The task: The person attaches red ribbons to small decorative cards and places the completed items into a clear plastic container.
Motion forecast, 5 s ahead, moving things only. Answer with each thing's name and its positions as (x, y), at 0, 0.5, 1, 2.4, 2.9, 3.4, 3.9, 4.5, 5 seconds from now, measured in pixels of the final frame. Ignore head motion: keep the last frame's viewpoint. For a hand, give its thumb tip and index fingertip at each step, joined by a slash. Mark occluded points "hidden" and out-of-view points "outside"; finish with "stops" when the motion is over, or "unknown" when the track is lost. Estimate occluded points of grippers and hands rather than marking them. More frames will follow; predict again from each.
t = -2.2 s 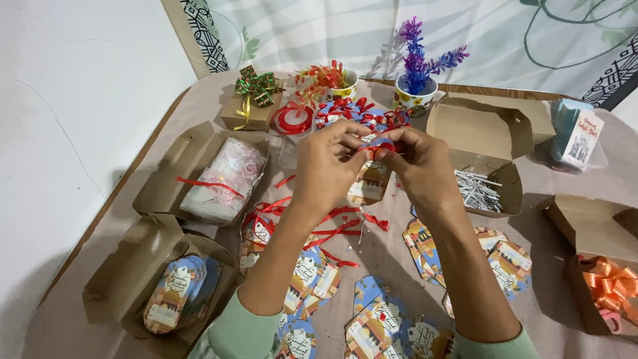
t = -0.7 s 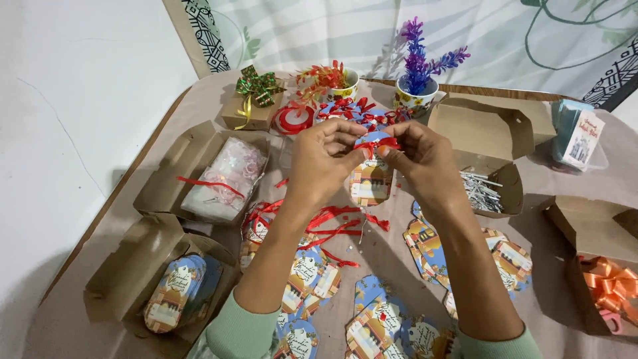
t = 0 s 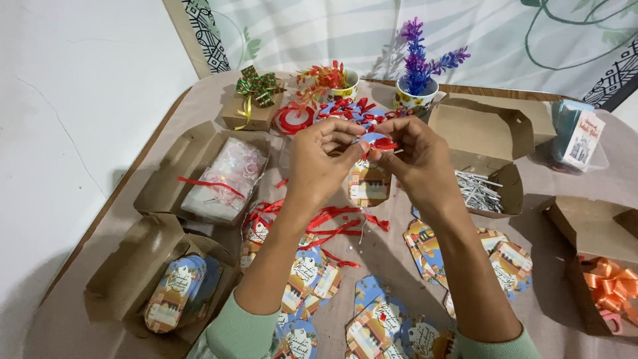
decorative card with red bow: (371, 172) (375, 174) (370, 169) (370, 146) (373, 143) (397, 130) (398, 133) (389, 138) (393, 129)
left hand: (368, 143)/(364, 127) (368, 150)/(371, 130) (359, 144)/(358, 123) (358, 154)/(348, 137) (366, 164)/(364, 160) (376, 200)/(374, 199) (371, 200)/(372, 198) (370, 203)/(375, 200) (371, 205)/(375, 200)
right hand: (371, 153)/(373, 131) (374, 153)/(381, 127) (366, 155)/(373, 127) (384, 154)/(382, 151) (390, 151)/(388, 153) (413, 139)/(412, 142) (416, 144)/(410, 144) (390, 150)/(384, 151) (390, 150)/(392, 157)

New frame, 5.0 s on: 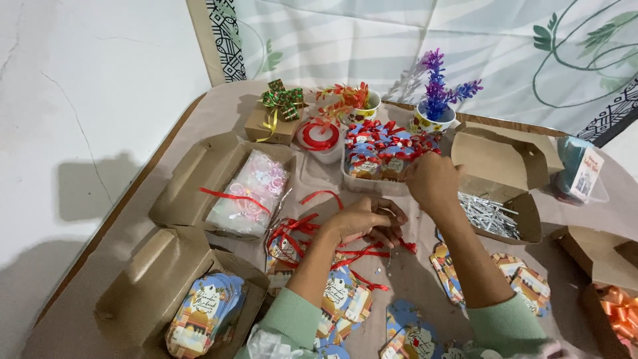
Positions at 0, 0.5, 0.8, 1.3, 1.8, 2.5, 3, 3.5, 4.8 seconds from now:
silver twist tie: hidden hidden hidden hidden (499, 181) (498, 180) (513, 189) hidden hidden
right hand: (414, 171)/(414, 177) (470, 180)/(469, 181) (459, 208)/(460, 197) (482, 195)/(474, 190) (494, 192)/(499, 184) (498, 181)/(502, 192) (502, 194)/(500, 188) (451, 201)/(439, 199) (417, 204)/(417, 198)

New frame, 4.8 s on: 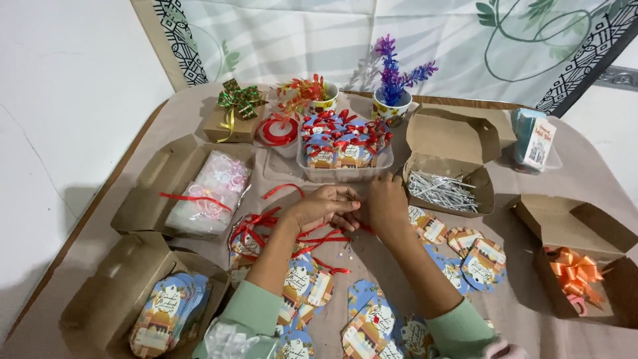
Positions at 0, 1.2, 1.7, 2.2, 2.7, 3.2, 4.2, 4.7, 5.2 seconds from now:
silver twist tie: hidden (366, 164) (365, 165) (370, 158) (360, 171) (360, 164) (349, 168) (347, 173) (356, 163)
left hand: (360, 207)/(361, 204) (364, 169)/(362, 160) (350, 165)/(350, 153) (352, 171)/(356, 162) (347, 170)/(349, 162) (347, 168)/(348, 162) (345, 170)/(351, 162) (340, 170)/(348, 162) (348, 173)/(347, 160)
right hand: (378, 192)/(378, 186) (373, 158)/(376, 146) (374, 157)/(373, 135) (362, 162)/(359, 156) (354, 180)/(353, 179) (359, 164)/(353, 166) (351, 165)/(344, 160) (345, 178)/(346, 177) (366, 166)/(365, 162)

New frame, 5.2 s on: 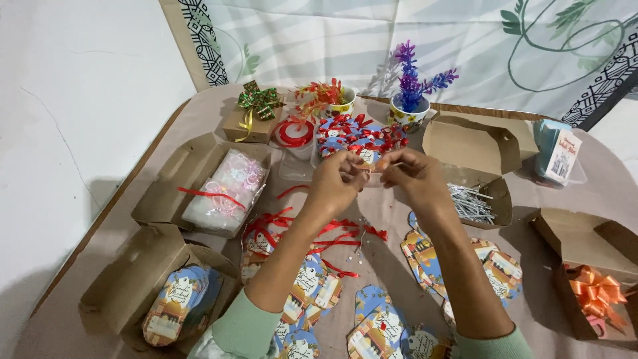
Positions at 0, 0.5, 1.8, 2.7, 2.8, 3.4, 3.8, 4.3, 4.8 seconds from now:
silver twist tie: (370, 167) (393, 160) (367, 169) (377, 186) (377, 185) (382, 186) (373, 166) stops
short red ribbon: (373, 230) (380, 235) (354, 154) (361, 156) (363, 159) (371, 166) (368, 160) (372, 165) (373, 164)
left hand: (361, 176)/(361, 164) (371, 232)/(377, 227) (348, 164)/(349, 155) (355, 160)/(360, 160) (358, 162)/(364, 163) (365, 168)/(374, 164) (362, 162)/(366, 154) (366, 166)/(371, 155) (367, 168)/(369, 153)
right hand: (380, 170)/(379, 166) (396, 168)/(393, 156) (363, 173)/(364, 162) (372, 167)/(365, 175) (369, 169)/(366, 176) (374, 168)/(370, 175) (379, 162)/(378, 154) (369, 168)/(374, 160) (377, 168)/(380, 170)

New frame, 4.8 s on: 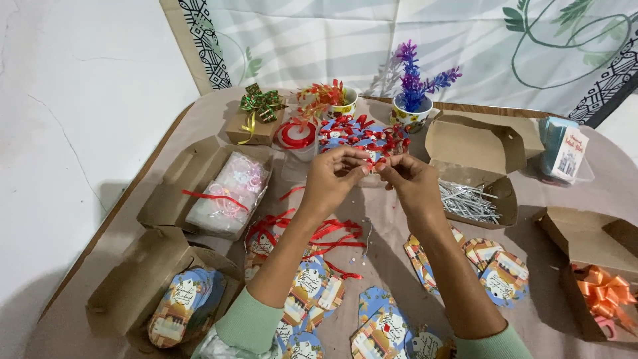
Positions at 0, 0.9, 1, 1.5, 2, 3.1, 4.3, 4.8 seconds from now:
short red ribbon: (374, 165) (373, 166) (370, 163) (367, 159) (368, 160) (380, 174) (386, 181) (379, 175)
left hand: (368, 168)/(370, 154) (366, 168)/(368, 157) (363, 166)/(363, 155) (361, 163)/(359, 151) (366, 166)/(360, 150) (374, 176)/(362, 148) (381, 184)/(372, 147) (377, 178)/(368, 142)
right hand: (379, 169)/(382, 171) (374, 167)/(375, 165) (380, 165)/(378, 160) (368, 170)/(378, 155) (370, 170)/(381, 158) (379, 174)/(388, 161) (381, 166)/(377, 169) (377, 166)/(377, 169)

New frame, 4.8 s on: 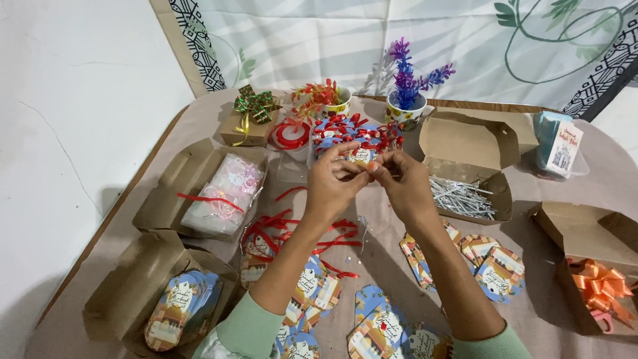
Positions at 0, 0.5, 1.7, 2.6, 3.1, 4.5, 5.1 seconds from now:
silver twist tie: (368, 168) (372, 170) (371, 170) (369, 169) (367, 170) (397, 144) (393, 146)
short red ribbon: (372, 174) (373, 174) (370, 175) (372, 175) (370, 176) (396, 160) (392, 163)
left hand: (370, 176)/(360, 140) (370, 174)/(361, 143) (371, 177)/(362, 152) (372, 178)/(361, 148) (370, 178)/(358, 147) (429, 268)/(418, 237) (428, 271)/(420, 236)
right hand: (370, 164)/(370, 168) (374, 167)/(372, 170) (373, 163)/(370, 170) (370, 162)/(369, 165) (369, 165)/(364, 167) (397, 154)/(392, 159) (390, 157)/(389, 163)

